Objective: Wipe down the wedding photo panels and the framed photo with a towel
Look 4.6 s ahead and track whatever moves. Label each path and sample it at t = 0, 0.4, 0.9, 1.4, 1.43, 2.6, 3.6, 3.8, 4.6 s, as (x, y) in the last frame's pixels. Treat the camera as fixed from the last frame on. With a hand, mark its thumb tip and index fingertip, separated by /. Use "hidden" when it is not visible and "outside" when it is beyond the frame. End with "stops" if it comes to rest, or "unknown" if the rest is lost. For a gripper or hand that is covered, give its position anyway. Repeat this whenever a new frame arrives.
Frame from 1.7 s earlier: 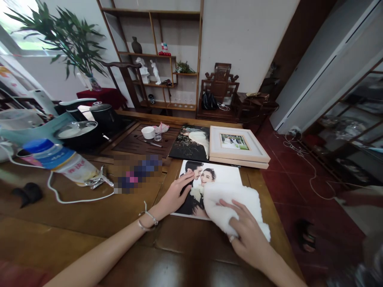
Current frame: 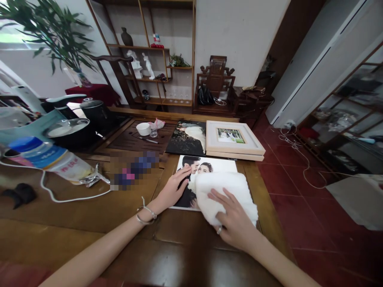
white fluffy towel: (226, 198) (223, 169) (222, 199) (221, 175) (219, 178) (209, 205) (224, 169) (238, 174) (228, 170)
right hand: (218, 219)/(217, 222) (214, 181)/(212, 178) (216, 221)/(214, 223) (211, 191)/(208, 190) (210, 197)/(208, 195) (207, 237)/(203, 232) (214, 172)/(222, 180) (229, 184)/(235, 191) (219, 178)/(227, 184)

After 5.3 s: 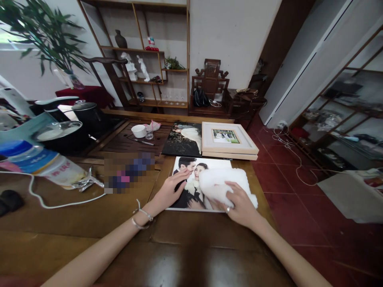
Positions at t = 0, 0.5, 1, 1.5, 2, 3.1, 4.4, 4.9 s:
white fluffy towel: (227, 188) (226, 178) (222, 183) (216, 186) (217, 171) (206, 181) (201, 165) (228, 168)
left hand: (187, 182)/(194, 175) (186, 181)/(194, 174) (186, 182)/(194, 175) (186, 181)/(193, 174) (186, 182)/(193, 175) (180, 178)/(185, 164) (187, 183)/(193, 180) (187, 182)/(193, 179)
right hand: (219, 200)/(222, 205) (216, 187)/(221, 194) (212, 193)/(217, 199) (207, 198)/(208, 201) (205, 177)/(213, 185) (197, 202)/(196, 200) (190, 168)/(196, 175) (217, 169)/(226, 179)

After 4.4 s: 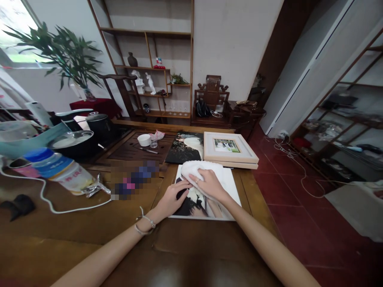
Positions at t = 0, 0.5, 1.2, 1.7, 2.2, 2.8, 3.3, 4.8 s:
white fluffy towel: (202, 173) (229, 176) (227, 181) (233, 212) (229, 182) (233, 206) (227, 177) (233, 202)
right hand: (192, 176)/(198, 183) (218, 177)/(227, 187) (216, 184)/(225, 193) (222, 224)/(228, 232) (233, 197)/(221, 197) (235, 233)/(225, 235) (226, 192)/(217, 189) (234, 227)/(224, 230)

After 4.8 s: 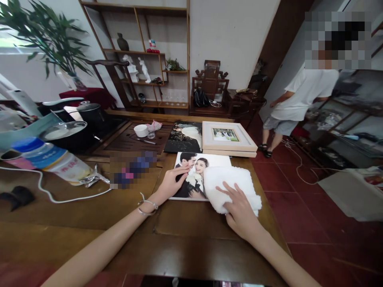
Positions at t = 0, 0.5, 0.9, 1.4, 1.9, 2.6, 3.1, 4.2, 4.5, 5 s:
white fluffy towel: (231, 189) (228, 170) (229, 186) (226, 168) (230, 191) (226, 171) (227, 176) (228, 189) (218, 170) (213, 186)
right hand: (232, 211)/(223, 214) (227, 186)/(218, 183) (229, 207)/(220, 208) (225, 184)/(216, 182) (232, 214)/(222, 215) (222, 186)/(216, 184) (227, 193)/(220, 193) (229, 203)/(222, 206) (213, 183)/(208, 182) (209, 203)/(207, 204)

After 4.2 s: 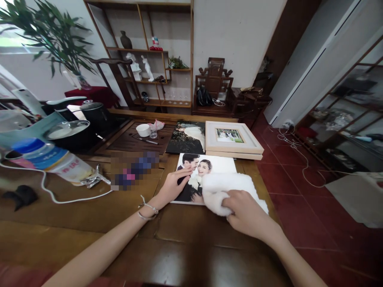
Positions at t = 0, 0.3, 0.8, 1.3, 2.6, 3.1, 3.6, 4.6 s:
white fluffy towel: (232, 194) (222, 173) (217, 190) (220, 170) (223, 173) (210, 165) (231, 190) (224, 194)
right hand: (234, 209)/(226, 212) (217, 187)/(212, 185) (213, 209)/(210, 209) (211, 185)/(210, 184) (211, 170)/(219, 180) (200, 161)/(206, 170) (223, 201)/(228, 208) (213, 204)/(216, 209)

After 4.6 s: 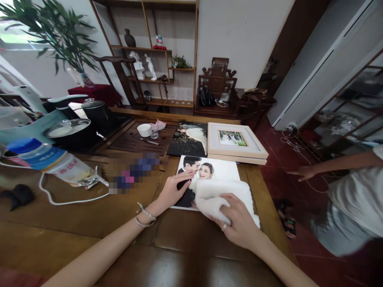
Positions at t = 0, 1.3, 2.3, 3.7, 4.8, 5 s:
white fluffy towel: (226, 201) (228, 180) (222, 172) (220, 201) (228, 184) (212, 171)
right hand: (215, 212)/(217, 217) (218, 184)/(230, 194) (211, 170)/(221, 179) (209, 211)/(214, 216) (217, 181)/(228, 193) (202, 162)/(208, 174)

